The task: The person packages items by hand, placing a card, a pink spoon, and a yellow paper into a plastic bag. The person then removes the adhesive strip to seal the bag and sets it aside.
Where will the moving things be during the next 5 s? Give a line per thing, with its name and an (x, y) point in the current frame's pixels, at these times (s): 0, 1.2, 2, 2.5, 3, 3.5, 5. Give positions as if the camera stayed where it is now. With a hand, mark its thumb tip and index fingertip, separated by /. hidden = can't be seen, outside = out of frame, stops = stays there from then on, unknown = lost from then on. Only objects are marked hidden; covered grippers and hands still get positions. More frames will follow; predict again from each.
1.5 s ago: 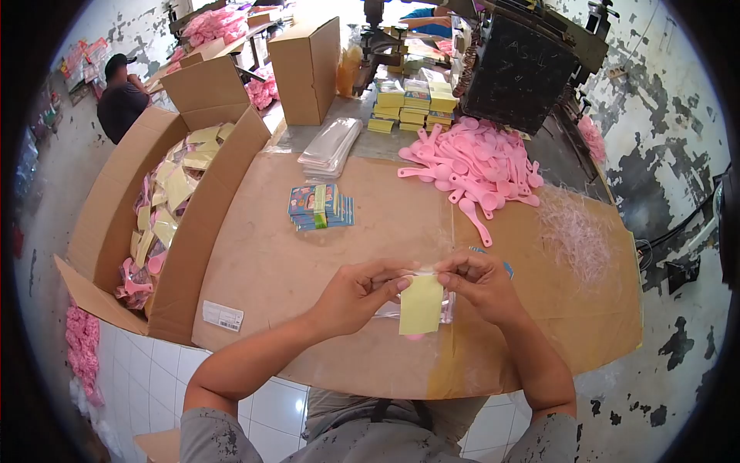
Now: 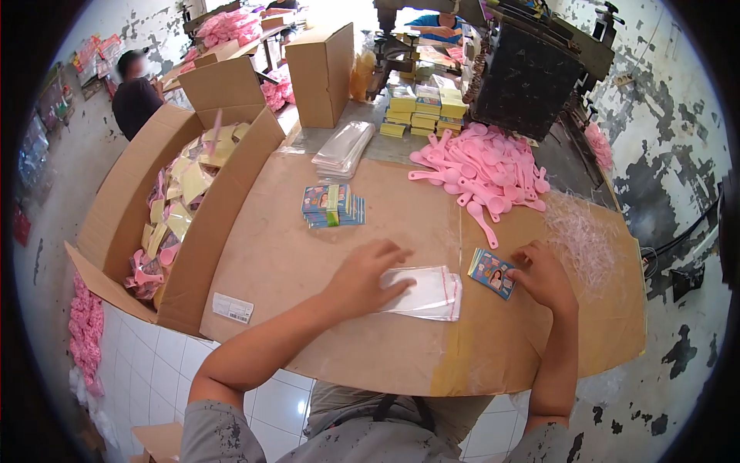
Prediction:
clear plastic bag: (414, 291) (399, 282) (408, 300) (395, 288) (403, 307) (413, 322) (408, 314)
blue picture card with yellow back: (494, 273) (458, 262) (406, 302) (395, 289) (401, 310) (412, 330) (407, 316)
pink plastic spoon: (481, 222) (481, 222) (481, 222) (452, 250) (426, 290) (414, 317) (400, 333)
left hand: (409, 283)/(412, 255) (410, 273)/(414, 271) (418, 291)/(426, 276) (405, 274)/(413, 257) (417, 291)/(427, 281) (414, 295)/(435, 277) (409, 285)/(423, 259)
right hand: (515, 274)/(518, 258) (476, 260)/(472, 249) (455, 273)/(454, 265) (476, 251)/(471, 245) (446, 277)/(425, 248) (446, 298)/(443, 297) (587, 243)/(585, 231)

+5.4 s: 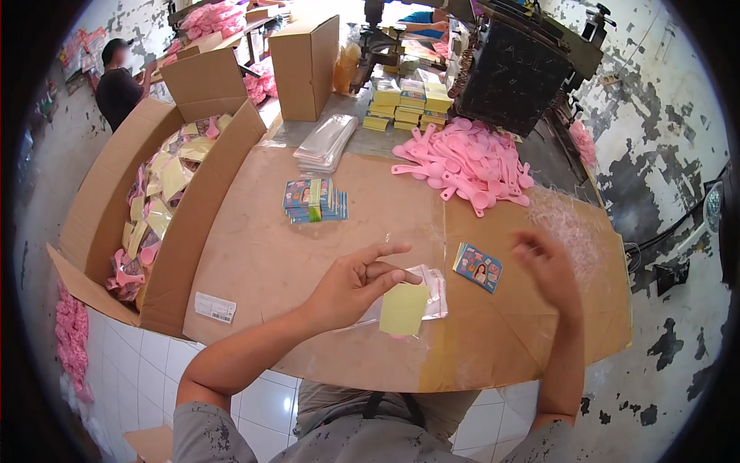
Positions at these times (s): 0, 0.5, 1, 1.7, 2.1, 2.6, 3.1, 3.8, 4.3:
clear plastic bag: (404, 308) (413, 295) (416, 294) (414, 281) (211, 122) hidden hidden hidden hidden
blue picture card with yellow back: (404, 309) (413, 296) (416, 294) (414, 280) (211, 121) hidden hidden hidden hidden
pink plastic spoon: (400, 330) (411, 319) (414, 321) (413, 307) (224, 96) hidden hidden hidden hidden
clear plastic bag: hidden hidden hidden hidden (382, 295) (389, 290) (382, 291) (372, 251) (382, 281)
blue picture card with yellow back: (479, 267) (479, 267) (479, 267) (479, 267) (479, 267) (481, 264) (420, 306) (432, 280) (433, 281)
left hand: (401, 276)/(409, 251) (397, 275)/(405, 265) (395, 274)/(404, 262) (399, 261)/(401, 240) (270, 174)/(281, 158) (393, 284)/(395, 266) (390, 274)/(390, 266) (377, 250)/(377, 234) (397, 282)/(399, 254)
right hand: (519, 253)/(515, 231) (436, 273)/(428, 265) (443, 274)/(435, 269) (432, 285)/(427, 261) (483, 251)/(486, 225) (493, 257)/(497, 248) (435, 302)/(430, 293) (446, 278)/(441, 264) (449, 274)/(441, 262)

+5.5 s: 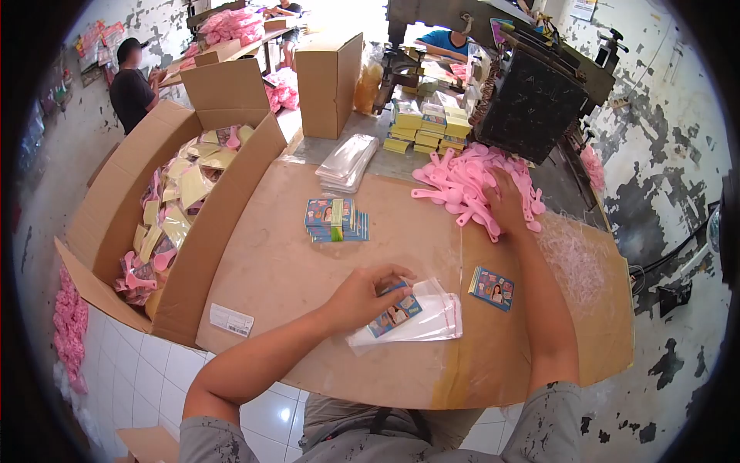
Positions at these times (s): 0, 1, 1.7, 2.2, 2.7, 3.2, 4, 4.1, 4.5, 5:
clear plastic bag: (393, 313) (403, 310) (408, 325) (402, 333) (434, 309) (416, 343) (412, 352) stops
blue picture card with yellow back: (393, 311) (405, 313) (412, 330) (389, 347) (397, 352) (408, 358) (410, 365) stops
pink plastic spoon: hidden (447, 259) (445, 286) (408, 326) (413, 325) (419, 324) hidden hidden hidden hidden
left hand: (407, 293)/(410, 280) (411, 292)/(416, 277) (421, 307)/(428, 294) (420, 304)/(428, 292) (429, 331)/(445, 294) (419, 314)/(431, 272) (420, 331)/(433, 283) (422, 332)/(435, 283) (420, 324)/(431, 279) (421, 327)/(435, 286)
right hand: (486, 185)/(491, 168) (448, 263)/(447, 229) (449, 279)/(462, 248) (461, 277)/(445, 271) (457, 296)/(458, 286) (452, 283)/(451, 271) (440, 306)/(438, 293) (440, 302)/(438, 292) (450, 296)/(450, 285) (465, 277)/(470, 271)

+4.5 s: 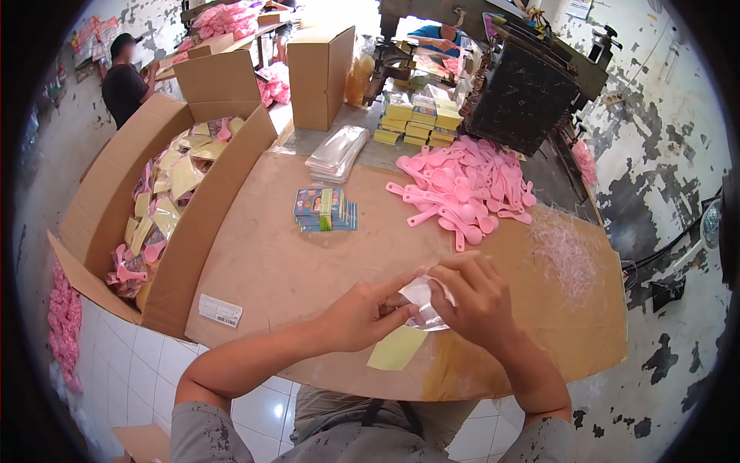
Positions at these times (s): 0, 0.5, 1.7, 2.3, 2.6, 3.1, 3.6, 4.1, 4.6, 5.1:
clear plastic bag: (400, 336) (399, 339) (418, 309) (419, 312) (419, 313) (419, 309) (410, 273) hidden hidden hidden
blue picture card with yellow back: (397, 348) (395, 350) (418, 314) (419, 316) (419, 316) (419, 311) (411, 276) hidden hidden hidden
pink plastic spoon: hidden hidden (415, 286) (415, 287) (415, 287) (410, 280) (393, 239) hidden hidden hidden
clear plastic bag: hidden hidden hidden hidden hidden hidden (397, 315) (399, 299) (400, 307) (399, 287)
blue picture card with yellow back: (493, 277) (493, 277) (493, 277) (493, 277) (493, 277) (493, 277) (488, 278) (484, 280) (486, 283) (471, 280)
left hand: (409, 312)/(420, 266) (410, 315)/(424, 274) (409, 285)/(415, 274) (403, 288)/(415, 280) (410, 292)/(417, 278) (405, 290)/(413, 272) (382, 263)/(390, 256) (398, 287)/(400, 266) (401, 291)/(399, 283) (407, 286)/(410, 270)
right hand: (439, 284)/(439, 272) (454, 264)/(460, 258) (437, 290)/(432, 278) (448, 290)/(440, 286) (443, 291)/(437, 286) (438, 301)/(432, 276) (460, 283)/(455, 267) (491, 287)/(492, 268) (499, 276)/(498, 269) (484, 274)/(481, 265)

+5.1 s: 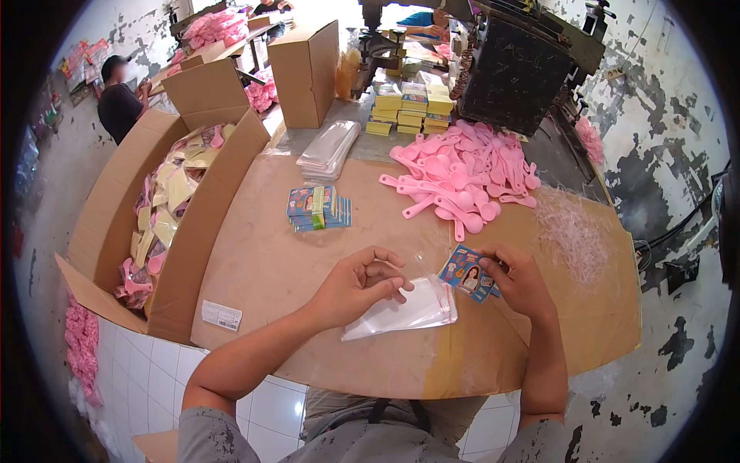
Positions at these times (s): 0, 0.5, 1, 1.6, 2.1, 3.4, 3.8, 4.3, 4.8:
clear plastic bag: (391, 284) (391, 291) (397, 310) (386, 312) (387, 292) (413, 321) (399, 317) (384, 329) (391, 312)
blue picture card with yellow back: (466, 273) (448, 278) (422, 308) (389, 307) (382, 293) (409, 328) (395, 324) (382, 330) (388, 315)
pink plastic spoon: hidden hidden hidden hidden hidden (403, 330) (383, 341) (366, 350) (387, 338)
left hand: (398, 282)/(402, 265) (402, 286)/(404, 264) (407, 305)/(417, 273) (398, 289)/(405, 270) (390, 279)/(398, 259) (399, 302)/(410, 258) (398, 307)/(411, 273) (394, 307)/(402, 271) (392, 287)/(401, 267)
right hand: (483, 265)/(479, 255) (468, 271)/(461, 262) (434, 296)/(426, 280) (470, 208)/(462, 197) (469, 210)/(465, 202) (433, 294)/(423, 288) (423, 285)/(418, 262) (408, 275)/(412, 257) (592, 248)/(591, 226)

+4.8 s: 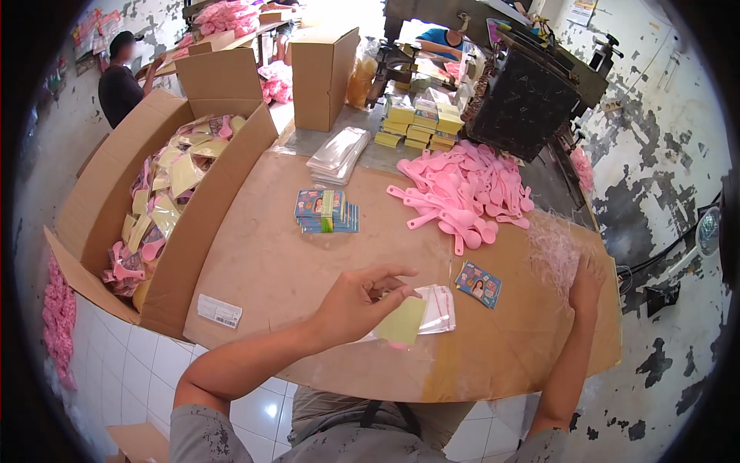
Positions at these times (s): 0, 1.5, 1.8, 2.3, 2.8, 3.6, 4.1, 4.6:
clear plastic bag: (401, 317) (418, 311) (415, 312) (418, 301) (312, 166) hidden hidden hidden
blue picture card with yellow back: (400, 319) (418, 311) (415, 312) (417, 299) (303, 164) hidden hidden hidden
pink plastic spoon: (398, 341) (415, 336) (413, 338) (418, 328) (349, 169) hidden hidden hidden
clear plastic bag: hidden hidden hidden (400, 319) (400, 319) (410, 307) stops
blue picture card with yellow back: (479, 284) (479, 284) (479, 284) (479, 284) (479, 284) (481, 282) (469, 279) (454, 294)
left hand: (406, 293)/(413, 275) (402, 288)/(412, 284) (404, 288)/(411, 283) (402, 278)/(409, 267) (307, 194)/(312, 192) (408, 296)/(408, 284) (407, 291)/(411, 276) (405, 287)/(407, 275)
right hand: (579, 269)/(579, 249) (445, 295)/(437, 289) (439, 298)/(434, 288) (434, 303)/(429, 287) (474, 274)/(473, 255) (483, 280)/(487, 267) (477, 282)/(480, 276) (465, 303)/(455, 288)

